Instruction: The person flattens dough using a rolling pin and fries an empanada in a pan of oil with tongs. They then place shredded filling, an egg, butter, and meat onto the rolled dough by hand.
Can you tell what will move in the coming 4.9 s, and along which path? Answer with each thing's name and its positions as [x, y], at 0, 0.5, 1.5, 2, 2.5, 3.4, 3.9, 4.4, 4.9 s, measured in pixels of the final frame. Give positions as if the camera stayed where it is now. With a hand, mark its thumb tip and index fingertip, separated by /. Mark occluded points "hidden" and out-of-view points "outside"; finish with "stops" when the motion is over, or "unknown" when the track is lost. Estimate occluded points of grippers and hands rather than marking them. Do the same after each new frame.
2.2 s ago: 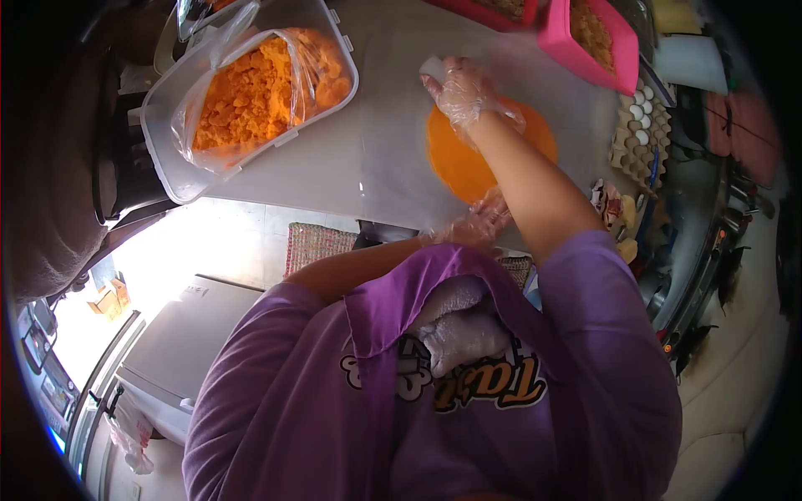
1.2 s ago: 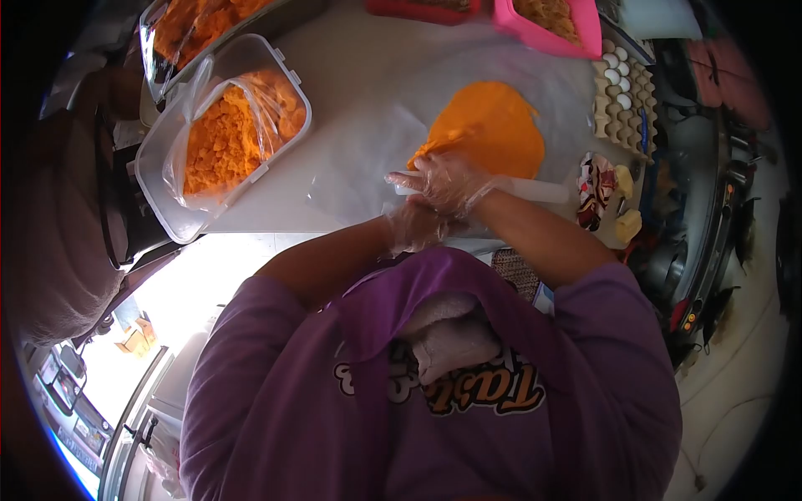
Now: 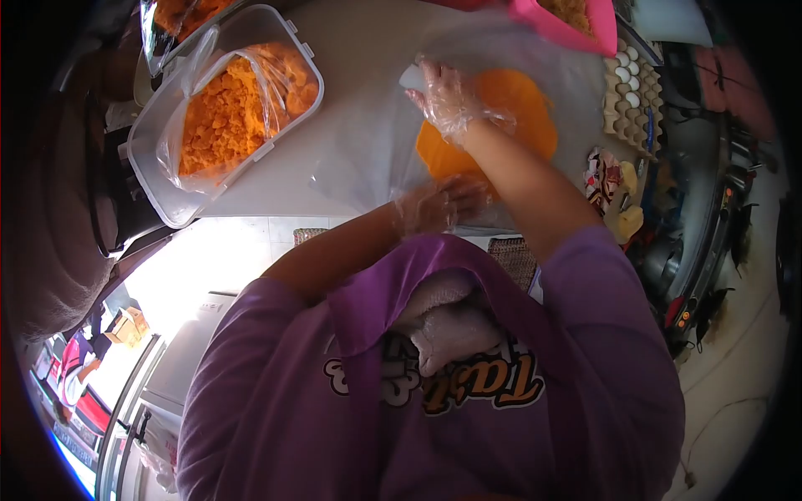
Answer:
white rolling pin: [474, 119] [498, 167] [480, 117] [482, 173] [492, 138] [489, 108] [489, 124] [510, 167] [503, 127]
flat round of orange dough: [486, 132] [491, 127] [482, 136] [480, 136] [484, 140] [477, 143] [500, 152] [498, 140] [492, 149]
left hand: [452, 195]/[474, 183] [459, 219]/[476, 206] [444, 230]/[478, 208] [459, 233]/[477, 213] [485, 211]/[512, 199] [472, 233]/[494, 204] [459, 238]/[492, 214] [466, 221]/[490, 202] [459, 223]/[476, 210]
right hand: [411, 95]/[420, 68] [425, 160]/[438, 137] [410, 91]/[432, 72] [443, 174]/[458, 151] [442, 131]/[461, 108] [441, 104]/[458, 87] [411, 160]/[413, 129] [430, 174]/[439, 149] [426, 119]/[442, 97]

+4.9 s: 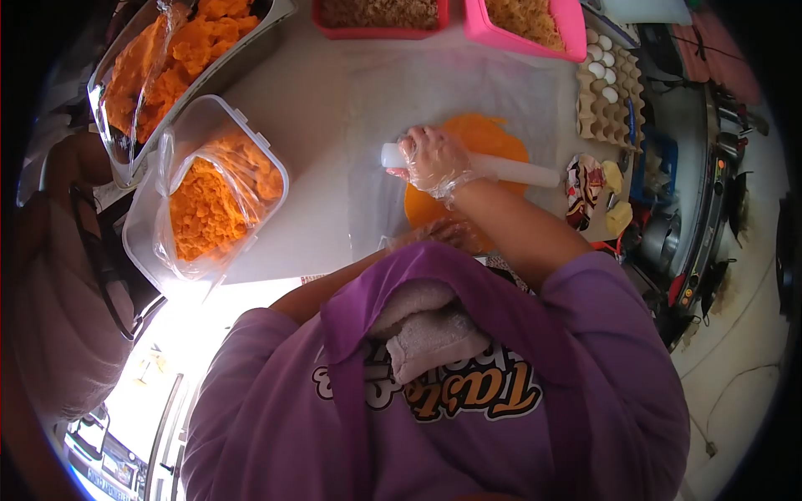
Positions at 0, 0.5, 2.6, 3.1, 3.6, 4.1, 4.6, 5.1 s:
white rolling pin: [472, 164] [456, 151] [440, 186] [448, 216] [444, 200] [448, 175] [449, 194] [452, 199]
flat round of orange dough: [466, 179] [467, 187] [456, 183] [451, 179] [445, 178] [440, 179] [443, 185] [446, 166]
clear plastic sheet: [459, 172] [457, 177] [442, 178] [437, 175] [436, 175] [435, 176] [437, 182] [438, 164]
left hand: [443, 258]/[458, 242] [442, 238]/[465, 229] [446, 273]/[465, 250] [448, 262]/[466, 240] [446, 261]/[464, 241] [444, 262]/[461, 244] [445, 266]/[461, 249] [435, 267]/[443, 245]
right hand: [394, 170]/[407, 143] [389, 123]/[412, 101] [378, 246]/[371, 216] [371, 240]/[374, 212] [367, 210]/[376, 182] [368, 172]/[384, 145] [365, 193]/[384, 165] [389, 220]/[391, 190]

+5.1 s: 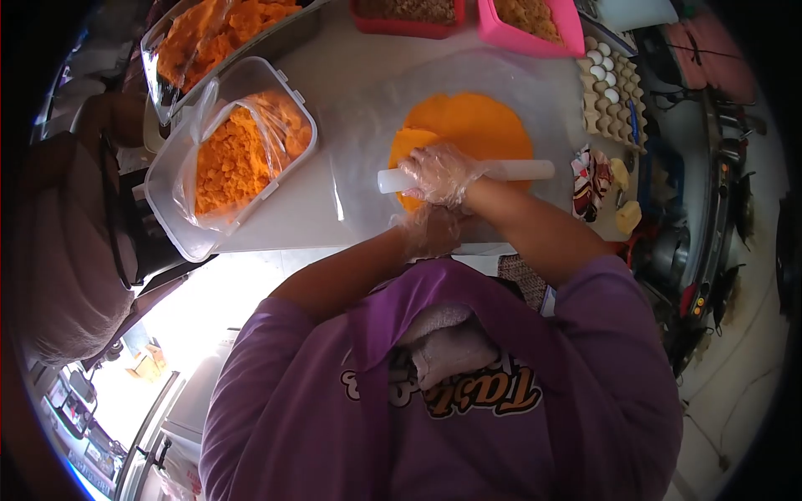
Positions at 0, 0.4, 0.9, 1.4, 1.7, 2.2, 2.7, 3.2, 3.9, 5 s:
white rolling pin: [467, 174] [459, 149] [454, 139] [447, 125] [465, 182] [466, 172] [463, 131] [460, 99] [471, 150] [481, 101]
flat round of orange dough: [461, 150] [460, 157] [461, 161] [460, 155] [453, 131] stops
left hand: [449, 246]/[457, 227] [440, 231]/[461, 211] [440, 222]/[461, 207] [458, 247]/[475, 215] [450, 246]/[462, 219] [447, 169]/[429, 158] [440, 121]/[423, 116] [431, 92]/[415, 86] [446, 146]/[432, 140] [428, 92]/[430, 71]
right hand: [406, 191]/[409, 165] [396, 152]/[409, 132] [394, 142]/[410, 123] [393, 111]/[416, 98] [405, 179]/[413, 160] [505, 162]/[506, 159] [499, 123]/[501, 120] [493, 88]/[495, 87] [500, 141]/[501, 136] [511, 143]/[520, 123]

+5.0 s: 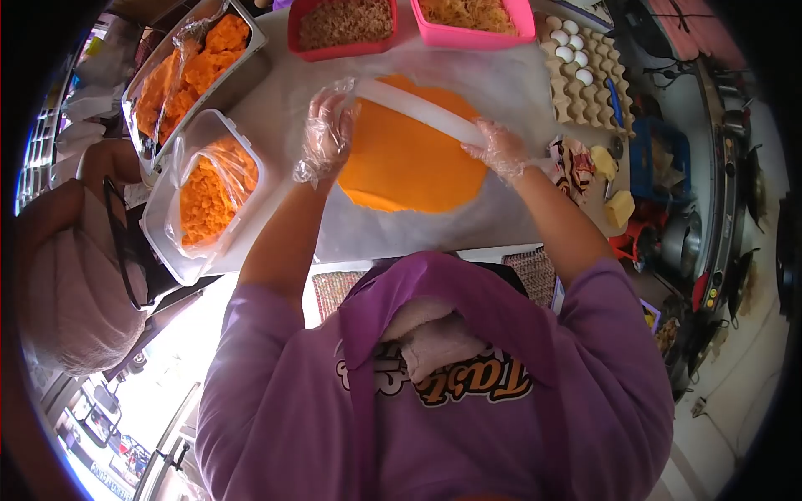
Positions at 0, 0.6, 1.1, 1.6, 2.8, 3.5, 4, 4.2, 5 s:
white rolling pin: [420, 110] [408, 163] [409, 191] [411, 207] [411, 170] [413, 140] [416, 109] [415, 104] [406, 155]
left hand: [359, 114]/[356, 94] [379, 155]/[369, 153] [379, 186]/[368, 185] [381, 204]/[369, 203] [392, 143]/[384, 142] [391, 109]/[385, 107] [392, 78]/[386, 75] [392, 72]/[386, 71] [386, 137]/[379, 133]
right hand: [465, 147]/[475, 123] [426, 156]/[438, 154] [428, 189]/[440, 186] [428, 208]/[439, 202] [458, 154]/[459, 154] [459, 121]/[461, 117] [460, 86]/[463, 84] [459, 76]/[462, 75] [452, 142]/[459, 139]

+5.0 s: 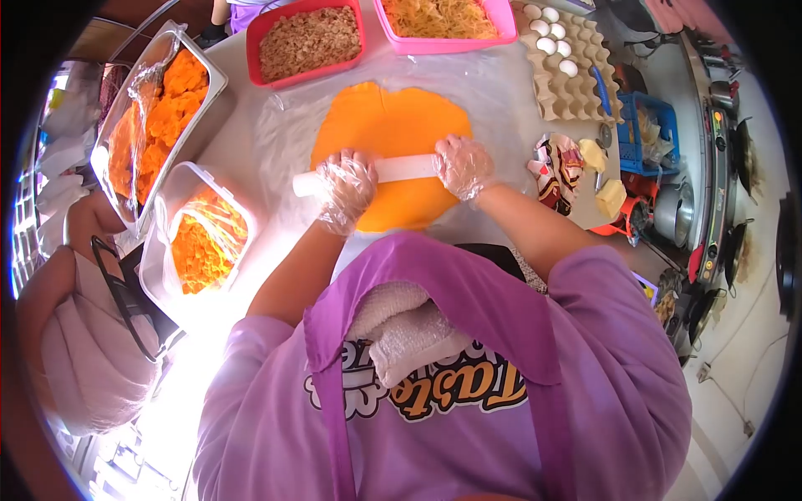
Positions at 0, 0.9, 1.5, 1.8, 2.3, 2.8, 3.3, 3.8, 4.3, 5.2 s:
white rolling pin: [391, 169] [421, 201] [551, 146] [561, 159] stops
clear plastic sheet: [392, 157] [392, 157] [392, 157] [392, 157] [392, 157] [392, 157] [392, 157] [392, 157] [385, 173] [410, 159]
left hand: [369, 164]/[361, 161] [359, 235]/[351, 210] [263, 169]/[324, 121] [273, 157]/[322, 113] [366, 192]/[316, 139] [312, 216]/[280, 201] [299, 231]/[284, 218] [296, 237]/[286, 227] [280, 226]/[286, 225] [400, 308]/[355, 260]
right hand: [438, 159]/[444, 154] [476, 235]/[479, 217] [530, 181]/[549, 152] [360, 252]/[354, 240] [338, 259]/[331, 257] [479, 199]/[483, 171] [477, 212]/[482, 183] [477, 209]/[480, 182] [388, 276]/[371, 240] [490, 140]/[414, 86]

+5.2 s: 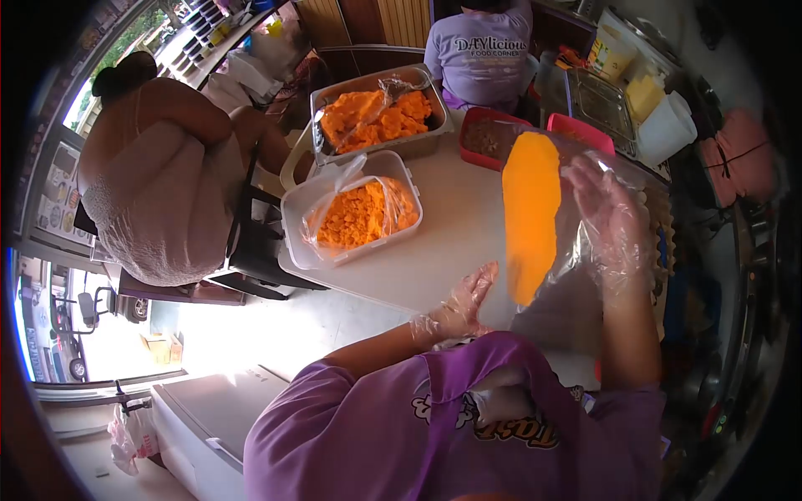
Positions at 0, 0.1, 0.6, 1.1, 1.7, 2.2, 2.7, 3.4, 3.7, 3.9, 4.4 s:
flat round of orange dough: [531, 215] [536, 205] [586, 218] [544, 276] [517, 259] [517, 259] [517, 259] [517, 259] hidden hidden hidden
clear plastic sheet: [549, 225] [557, 218] [583, 266] [534, 277] [517, 256] [517, 256] [517, 256] [517, 256] hidden hidden hidden
left hand: [493, 332]/[493, 268] [494, 333]/[494, 269] [504, 288]/[490, 234] [427, 240]/[429, 219] [450, 266]/[442, 238] [437, 214]/[437, 203] [480, 213]/[479, 194] [648, 399]/[660, 397] [679, 412]/[686, 414] [698, 419]/[702, 423] [700, 414]/[706, 417]
right hand: [609, 172]/[589, 159] [631, 160]/[610, 143] [727, 287]/[720, 229] [692, 275]/[681, 271] [541, 289]/[555, 268] [544, 289]/[557, 270] [611, 470]/[615, 465] outside unknown

